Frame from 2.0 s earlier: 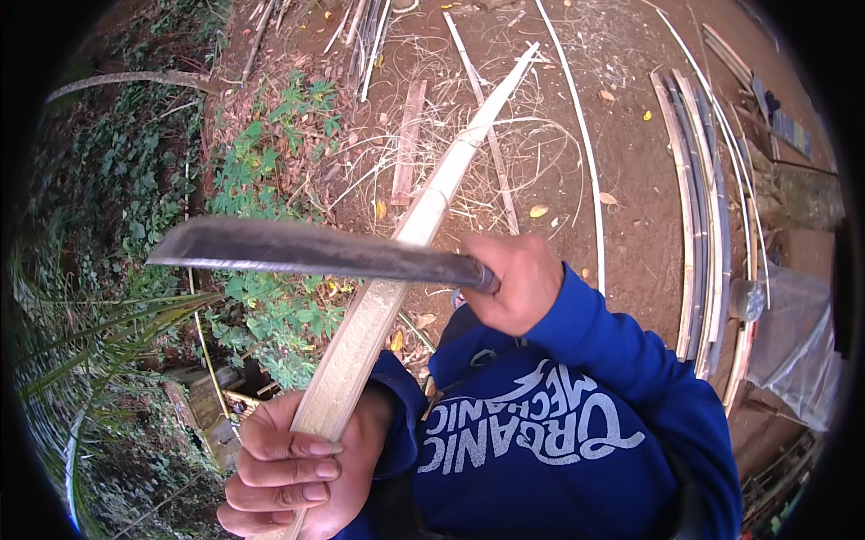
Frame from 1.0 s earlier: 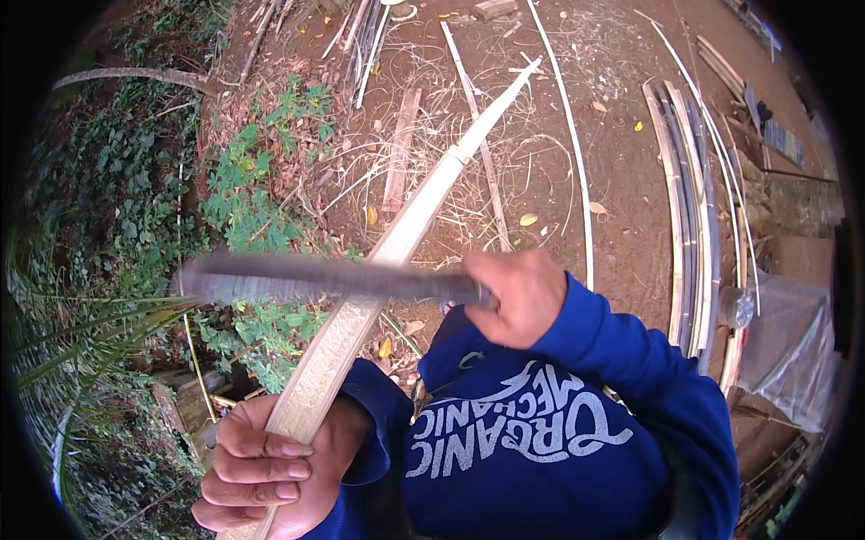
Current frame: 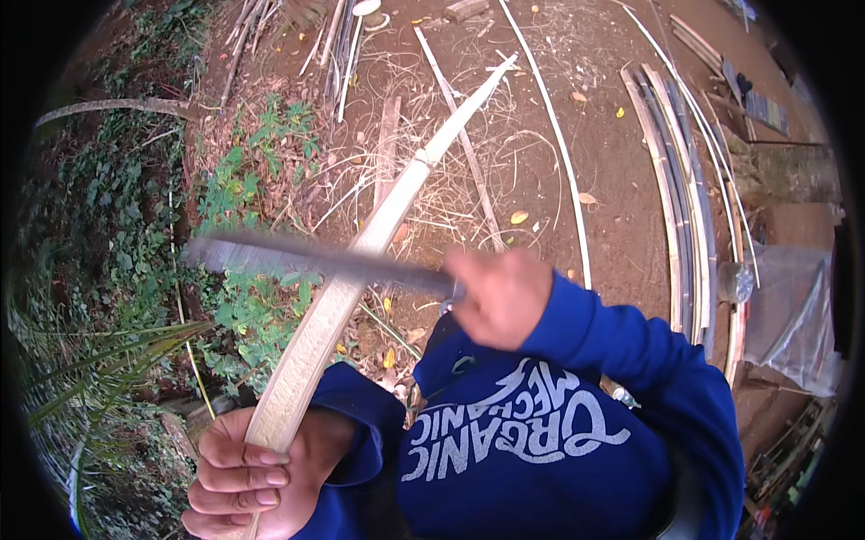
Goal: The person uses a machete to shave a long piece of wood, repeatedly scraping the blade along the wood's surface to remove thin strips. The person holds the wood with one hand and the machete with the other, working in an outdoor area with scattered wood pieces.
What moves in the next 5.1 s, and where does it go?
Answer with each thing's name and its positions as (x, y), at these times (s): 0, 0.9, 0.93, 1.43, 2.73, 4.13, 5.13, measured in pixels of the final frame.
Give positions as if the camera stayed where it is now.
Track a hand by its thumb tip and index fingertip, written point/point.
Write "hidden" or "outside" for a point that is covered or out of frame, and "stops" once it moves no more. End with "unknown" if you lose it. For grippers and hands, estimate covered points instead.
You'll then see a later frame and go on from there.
machete: (338, 263) (334, 228) (358, 197) (400, 159) (466, 119) (418, 105) (436, 123)
long pale bamboo strip: (372, 243) (393, 254) (396, 252) (413, 243) (439, 172) (386, 166) (371, 220)
left hand: (209, 532)/(246, 517) outside/(285, 535) outside/(293, 536) outside unknown
right hand: (470, 290)/(462, 272) (460, 251)/(460, 242) (464, 242)/(464, 233) (484, 217)/(485, 210) (526, 158)/(524, 152) (471, 140)/(489, 154) (480, 156)/(494, 175)

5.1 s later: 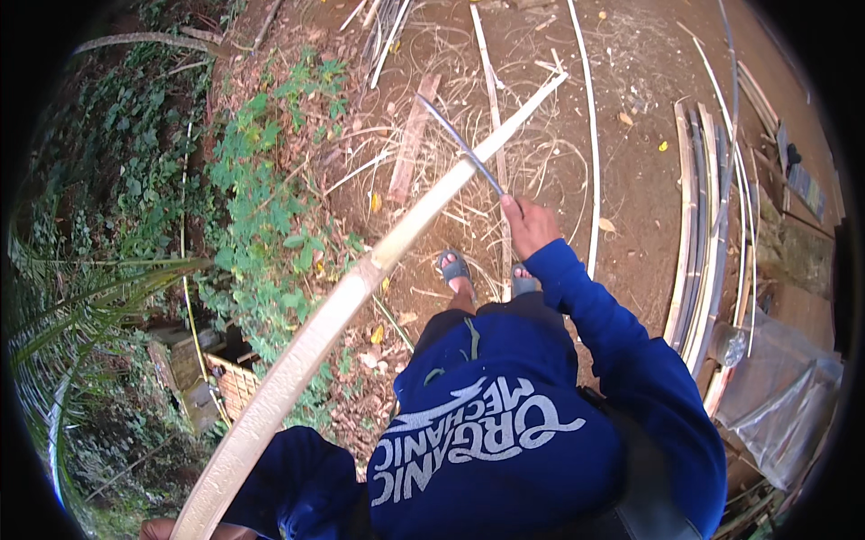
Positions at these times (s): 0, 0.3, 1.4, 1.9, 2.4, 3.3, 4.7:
machete: (466, 150) (447, 180) (498, 146) (475, 146) (465, 144) (276, 251) (369, 162)
long pale bamboo strip: (374, 266) (372, 268) (365, 283) (343, 288) (295, 301) (247, 255) (312, 218)
right hand: (504, 202)/(514, 220) (492, 220)/(506, 229) (517, 189)/(528, 199) (505, 189)/(511, 199) (425, 169)/(426, 180) (348, 269)/(348, 258) (431, 213)/(427, 195)

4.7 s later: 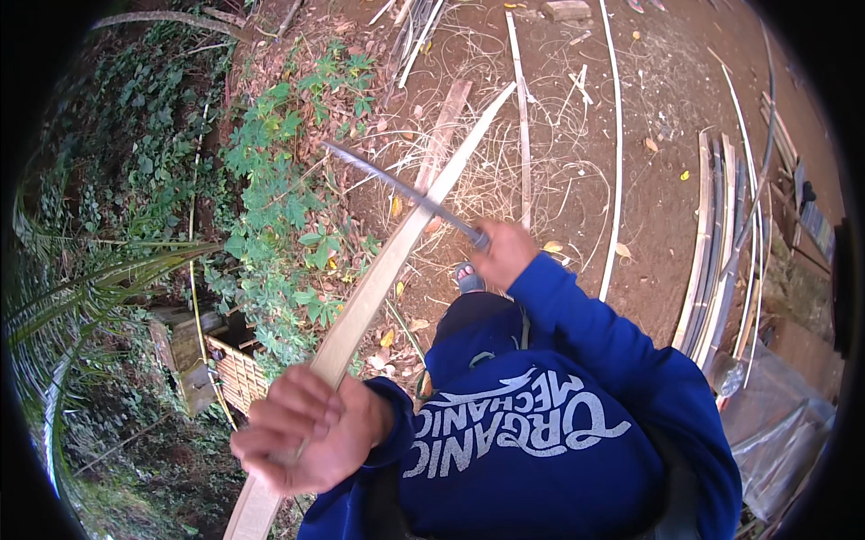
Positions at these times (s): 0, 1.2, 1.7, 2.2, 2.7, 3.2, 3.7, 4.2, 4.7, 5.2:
machete: (415, 197) (433, 173) (444, 168) (444, 166) (432, 171) (429, 183) (413, 253) (409, 156) (422, 136) (413, 217)
long pale bamboo strip: (376, 286) (363, 292) (368, 272) (402, 248) (421, 173) (429, 188) (420, 182) (424, 180) (394, 178) (399, 173)
left hand: (251, 468)/(295, 445) (219, 447)/(252, 439) (260, 460)/(273, 459) (367, 390)/(377, 373) (410, 284)/(424, 305) (408, 304)/(425, 319) (420, 281)/(425, 302) (417, 292)/(419, 309) (403, 290)/(402, 310) (402, 297)/(405, 317)
right hand: (475, 257)/(472, 238) (454, 231)/(470, 239) (420, 218)/(426, 222) (415, 220)/(424, 220) (464, 226)/(473, 215) (489, 213)/(487, 201) (484, 212)/(477, 203) (486, 181)/(483, 172) (494, 151)/(495, 145) (483, 143)/(478, 137)

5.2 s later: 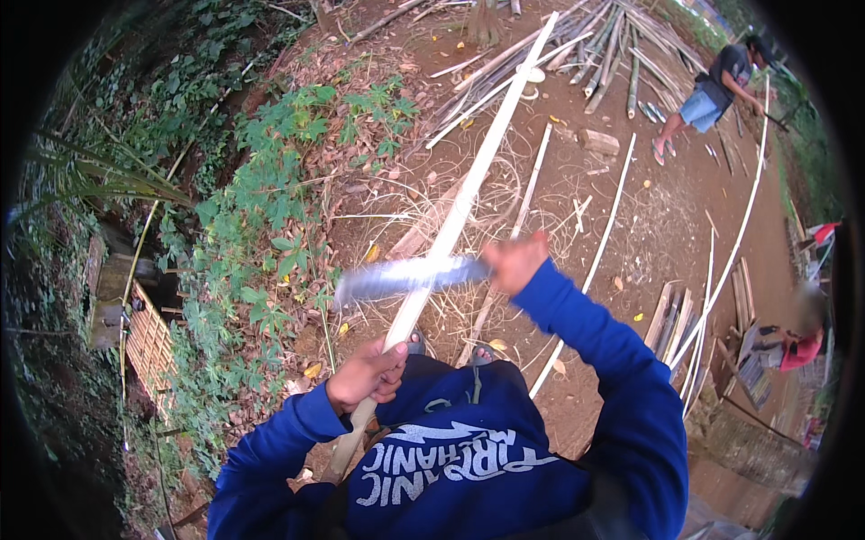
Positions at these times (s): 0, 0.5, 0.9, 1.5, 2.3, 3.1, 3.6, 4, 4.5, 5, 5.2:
machete: (424, 274) (495, 172) (448, 212) (478, 174) (510, 116) (392, 288) (410, 271) (432, 183) (420, 220) (435, 254) (475, 156)
long pale bamboo strip: (450, 235) (469, 227) (457, 227) (454, 219) (488, 195) (452, 217) (465, 214) (457, 190) (485, 185) (495, 174) (498, 171)
left hand: (404, 339)/(398, 357) (399, 355)/(395, 371) (393, 351)/(392, 367) (383, 367)/(381, 380) (362, 414)/(358, 421) (379, 353)/(384, 360) (381, 355)/(383, 359) (388, 326)/(391, 336) (387, 345)/(388, 352) stops
right hand: (512, 241)/(509, 234) (529, 230)/(526, 221) (516, 254)/(515, 244) (531, 216)/(533, 206) (551, 170)/(552, 162) (440, 309)/(464, 297) (462, 288)/(491, 270) (466, 244)/(499, 240) (491, 232)/(523, 227) (501, 250)/(537, 238) (520, 221)/(551, 216)

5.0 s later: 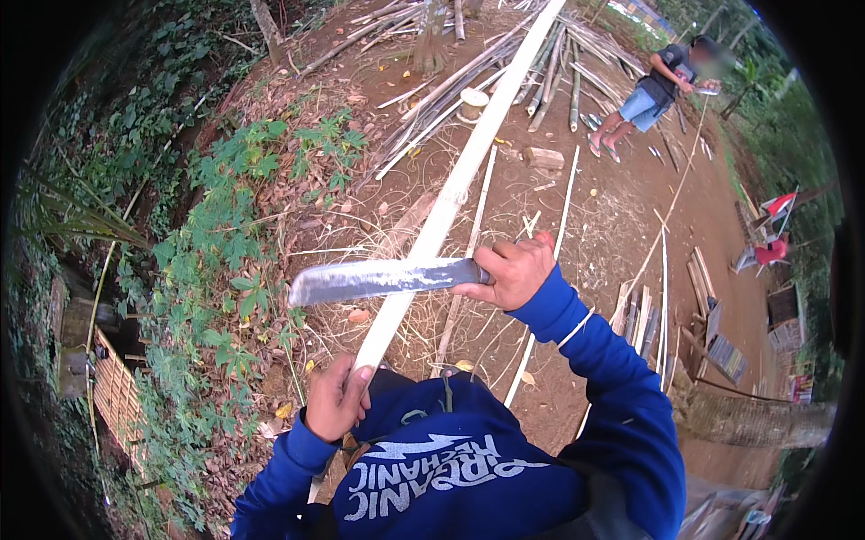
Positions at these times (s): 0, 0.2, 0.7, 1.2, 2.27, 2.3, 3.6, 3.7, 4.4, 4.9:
machete: (403, 277) (433, 180) (447, 157) (506, 90) (408, 244) (406, 245) (408, 203) (458, 147) (496, 103) (416, 187)
long pale bamboo strip: (453, 196) (455, 194) (450, 182) (465, 171) (465, 174) (461, 174) (462, 184) (462, 193) (472, 158) (419, 152)
left hand: (366, 371)/(366, 380) (362, 371)/(360, 380) (345, 389)/(342, 397) (327, 407)/(323, 413) (342, 374)/(338, 377) (342, 370)/(337, 373) (318, 377)/(313, 380) (322, 376)/(316, 377) (347, 389)/(339, 394) (333, 423)/(326, 428)
right hand: (465, 267)/(497, 251) (480, 238)/(508, 230) (505, 192)/(532, 188) (540, 139)/(561, 141) (452, 272)/(480, 272) (451, 273)/(480, 272) (468, 223)/(504, 218) (486, 201)/(520, 203) (524, 152)/(549, 155) (486, 162)/(509, 149)

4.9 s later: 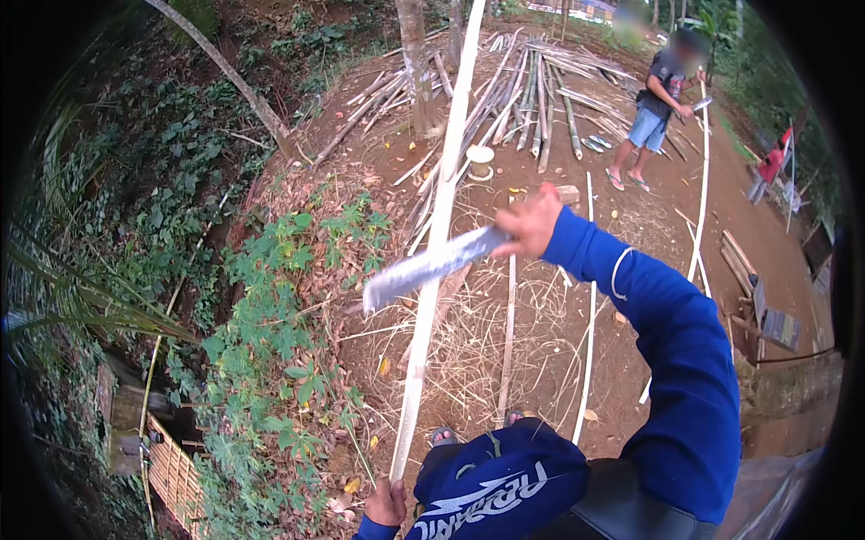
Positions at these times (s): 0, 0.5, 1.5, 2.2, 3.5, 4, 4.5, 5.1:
machete: (443, 259) (479, 110) (466, 213) (461, 269) (481, 264) (397, 383) (412, 353) (421, 309)
long pale bamboo strip: (441, 223) (463, 230) (443, 293) (450, 319) (390, 288) (427, 269) (437, 276) (451, 248)
left hand: (400, 484)/(394, 489) (414, 494)/(404, 498) (402, 514)/(389, 513) (428, 416)/(435, 416) (385, 394)/(394, 403) (414, 395)/(422, 408) (426, 394)/(430, 406) (432, 397)/(436, 408)
right hand: (500, 223)/(519, 203) (517, 146)/(538, 143) (441, 268)/(446, 267) (444, 328)/(455, 329) (475, 307)/(476, 303) (456, 368)/(456, 356) (478, 331)/(480, 324) (497, 302)/(498, 295)

